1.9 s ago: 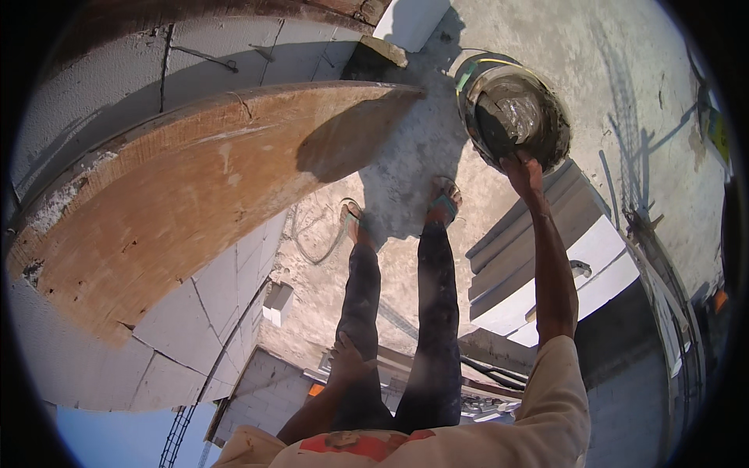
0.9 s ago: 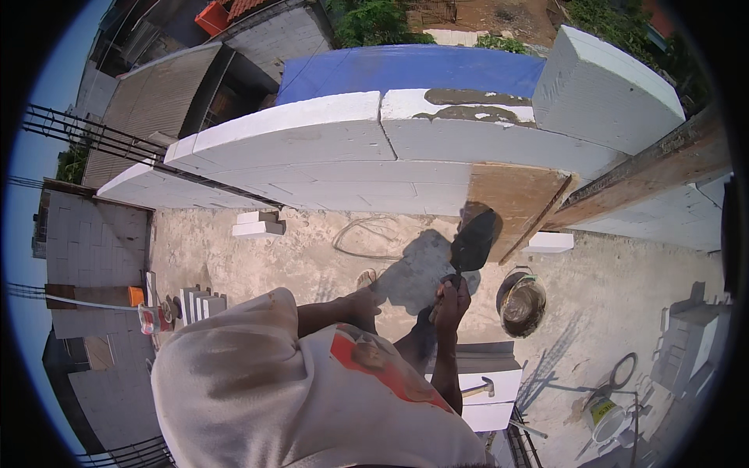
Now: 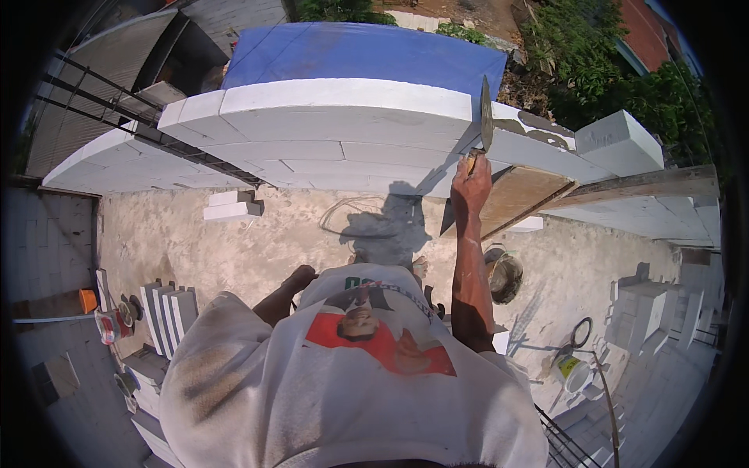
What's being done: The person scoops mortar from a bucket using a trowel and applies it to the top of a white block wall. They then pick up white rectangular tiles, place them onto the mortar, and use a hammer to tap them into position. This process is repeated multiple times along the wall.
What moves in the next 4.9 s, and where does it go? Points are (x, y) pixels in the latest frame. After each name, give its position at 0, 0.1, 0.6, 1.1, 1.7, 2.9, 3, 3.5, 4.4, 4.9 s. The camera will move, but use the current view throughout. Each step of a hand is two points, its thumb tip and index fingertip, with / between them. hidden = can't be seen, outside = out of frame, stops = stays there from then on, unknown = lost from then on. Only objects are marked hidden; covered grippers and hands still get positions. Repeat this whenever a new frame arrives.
pointed masonry trowel: (485, 123) (464, 134) (406, 133) (333, 153) (463, 308) (490, 281) (491, 281) (513, 259) (395, 100) (498, 116)
left hand: (319, 278)/(312, 274) (326, 268)/(321, 263) (322, 265)/(316, 261) (324, 273)/(317, 268) (369, 279)/(352, 286) (384, 324)/(355, 292) (384, 322)/(357, 291) (374, 291)/(364, 280) (319, 242)/(317, 242) (335, 237)/(336, 232)
right hand: (464, 163)/(472, 160) (451, 170)/(460, 166) (412, 169)/(418, 164) (359, 190)/(360, 172) (455, 317)/(453, 325) (486, 291)/(485, 293) (486, 293)/(486, 294) (502, 271)/(501, 280) (439, 141)/(437, 119) (511, 151)/(513, 148)

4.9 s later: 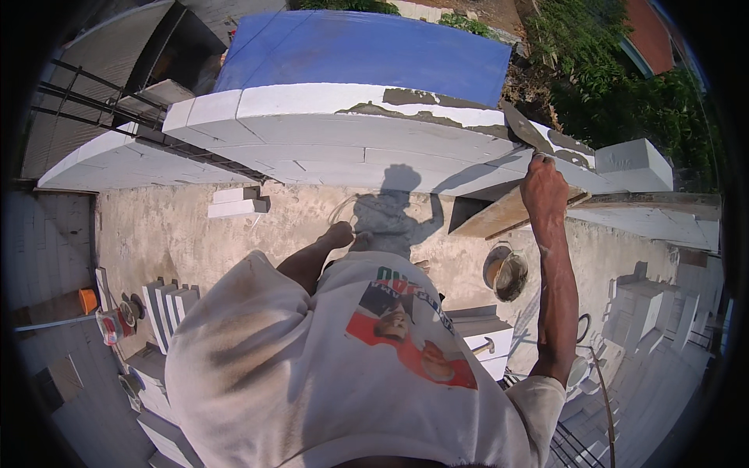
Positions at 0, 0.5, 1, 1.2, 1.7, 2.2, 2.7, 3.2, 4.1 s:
pointed masonry trowel: (527, 132) (518, 252) (434, 350) (434, 346) (430, 340) (495, 315) (467, 282) (434, 256) (571, 152)
black mortar bucket: (506, 273) (506, 273) (506, 273) (506, 273) (504, 276) (514, 274) (503, 253) (437, 219) (365, 230)
left hand: (348, 239)/(348, 233) (362, 259)/(355, 259) (427, 252)/(414, 249) (467, 263)/(457, 260) (495, 269)/(489, 268) (505, 265)/(500, 262) (508, 233)/(492, 229) (413, 198)/(399, 208) (337, 232)/(326, 242)
right hand: (537, 169)/(539, 165) (499, 276)/(500, 279) (421, 352)/(420, 358) (424, 349)/(421, 354) (426, 343)/(421, 347) (489, 324)/(488, 328) (456, 293)/(459, 291) (438, 281)/(434, 281) (567, 183)/(569, 180)

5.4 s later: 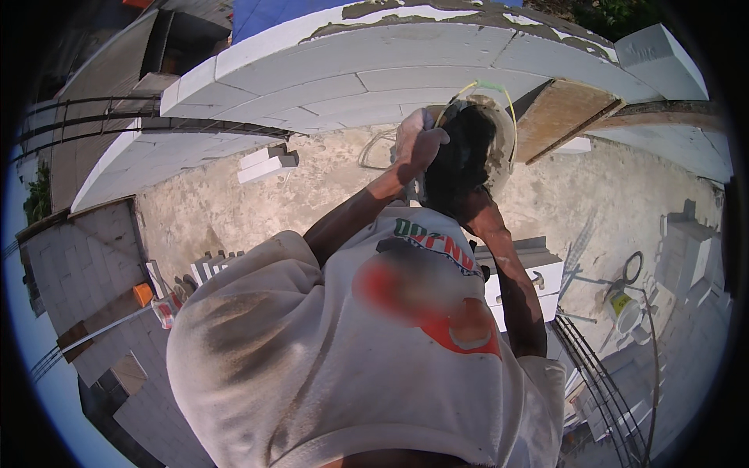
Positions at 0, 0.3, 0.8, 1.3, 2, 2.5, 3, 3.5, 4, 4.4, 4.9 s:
pointed masonry trowel: (460, 181) (454, 186) (589, 89) (623, 75) (643, 74) (627, 70) (591, 189) (493, 238) (529, 215) (541, 224) (541, 224)
black mortar bucket: (468, 152) (456, 145) (390, 145) (358, 162) (385, 159) (398, 156) (411, 158) (460, 180) (530, 200) (530, 202) (530, 191)
wooden-handled claw hammer: (534, 282) (534, 282) (534, 282) (534, 282) (534, 282) (534, 282) (534, 282) (534, 282) (534, 282) (525, 282) (500, 294)
left hand: (439, 135)/(424, 134) (424, 131)/(409, 137) (366, 152)/(355, 156) (338, 177)/(331, 180) (360, 170)/(354, 172) (372, 163)/(366, 166) (386, 167)/(380, 166) (432, 177)/(425, 173) (504, 197)/(501, 192) (505, 192)/(507, 190) (511, 202)/(507, 197)
right hand: (458, 206)/(456, 199) (458, 208)/(462, 201) (596, 126)/(599, 132) (635, 93)/(633, 105) (668, 98)/(665, 111) (651, 98)/(649, 113) (596, 211)/(589, 219) (491, 249)/(492, 252) (519, 227)/(520, 230) (521, 273)/(529, 280) (516, 292)/(518, 296)

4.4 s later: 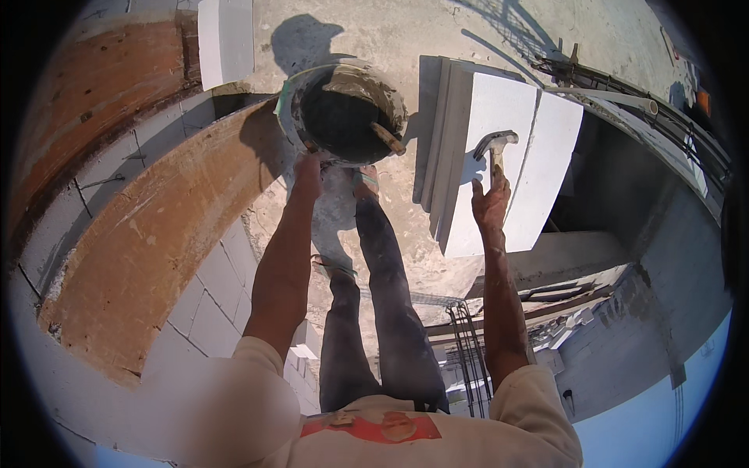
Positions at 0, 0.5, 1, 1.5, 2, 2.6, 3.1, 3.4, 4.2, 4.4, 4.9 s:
black mortar bucket: (344, 115) (324, 117) stops
wooden-handled claw hammer: (495, 161) (502, 176) (507, 166) stops
white rectangular block: (485, 152) (485, 152) (485, 155) (461, 156) (506, 175) (502, 169) (341, 261) (296, 365) outside (178, 466) (164, 448)
left hand: (325, 160)/(325, 151) (335, 179)/(330, 175) (484, 81)/(469, 60) (452, 109)/(431, 89) (528, 118)/(521, 92) (383, 242)/(373, 226) (301, 336)/(278, 322) (300, 390)/(256, 383) outside outside outside/(201, 465)
right hand: (472, 182)/(493, 165) (505, 182)/(514, 177) (492, 239)/(500, 246) (471, 256)/(456, 256) (506, 248)/(503, 249) (492, 217)/(516, 204) (417, 316)/(424, 283) (373, 402)/(337, 394) outside outside outside

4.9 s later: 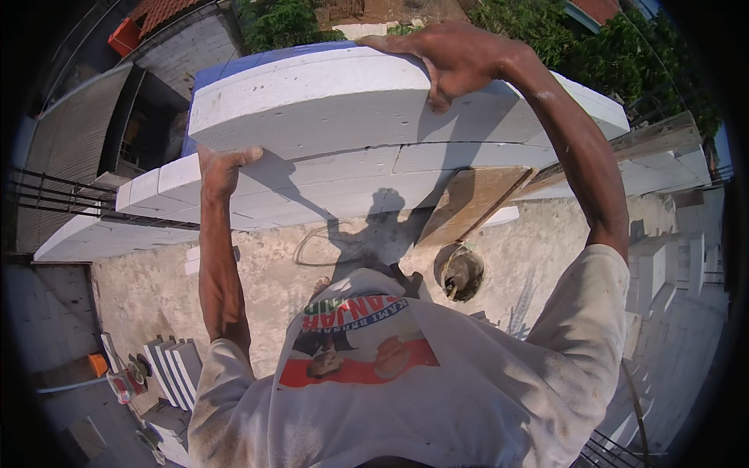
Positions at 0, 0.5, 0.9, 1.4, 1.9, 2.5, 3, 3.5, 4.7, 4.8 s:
wooden-handled claw hammer: (444, 373) (444, 373) (444, 373) (444, 373) (444, 373) (444, 373) (443, 377) (447, 367) (463, 184) (463, 183)
white rectangular block: (357, 102) (338, 103) (338, 100) (361, 90) (342, 65) (342, 65) (342, 65) (342, 65) (382, 96) (382, 96)
left hand: (262, 154)/(243, 114) (262, 145)/(247, 116) (262, 145)/(249, 113) (258, 141)/(227, 111) (333, 319)/(334, 297) (338, 350)/(324, 329) (326, 358)/(312, 334) (342, 345)/(331, 328) (490, 108)/(507, 50) (489, 108)/(506, 49)
right hand: (451, 93)/(372, 41) (456, 94)/(373, 39) (455, 103)/(376, 38) (428, 202)/(450, 181) (372, 391)/(368, 400) (419, 368)/(425, 372) (432, 375)/(435, 382) (444, 361)/(440, 364) (471, 177)/(457, 173) (472, 177)/(457, 173)

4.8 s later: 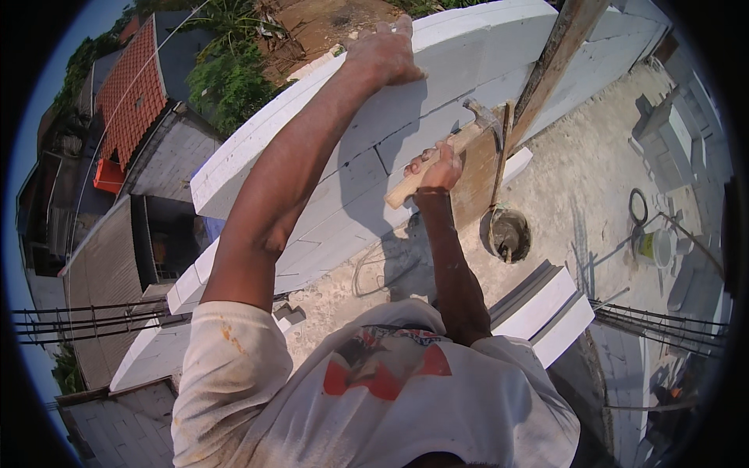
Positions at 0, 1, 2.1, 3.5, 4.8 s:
wooden-handled claw hammer: (449, 150) (500, 119) (483, 13) (442, 25) (462, 38)
white rectangular block: (339, 117) (340, 111) (318, 128) (350, 112) (342, 117)
left hand: (422, 74)/(403, 18) (420, 69)/(404, 20) (421, 69)/(395, 20) (289, 215)/(251, 180) (286, 215)/(256, 182)
right hand: (450, 140)/(436, 144) (498, 117)/(485, 127) (500, 33)/(484, 6) (450, 49)/(433, 12) (463, 57)/(448, 19)

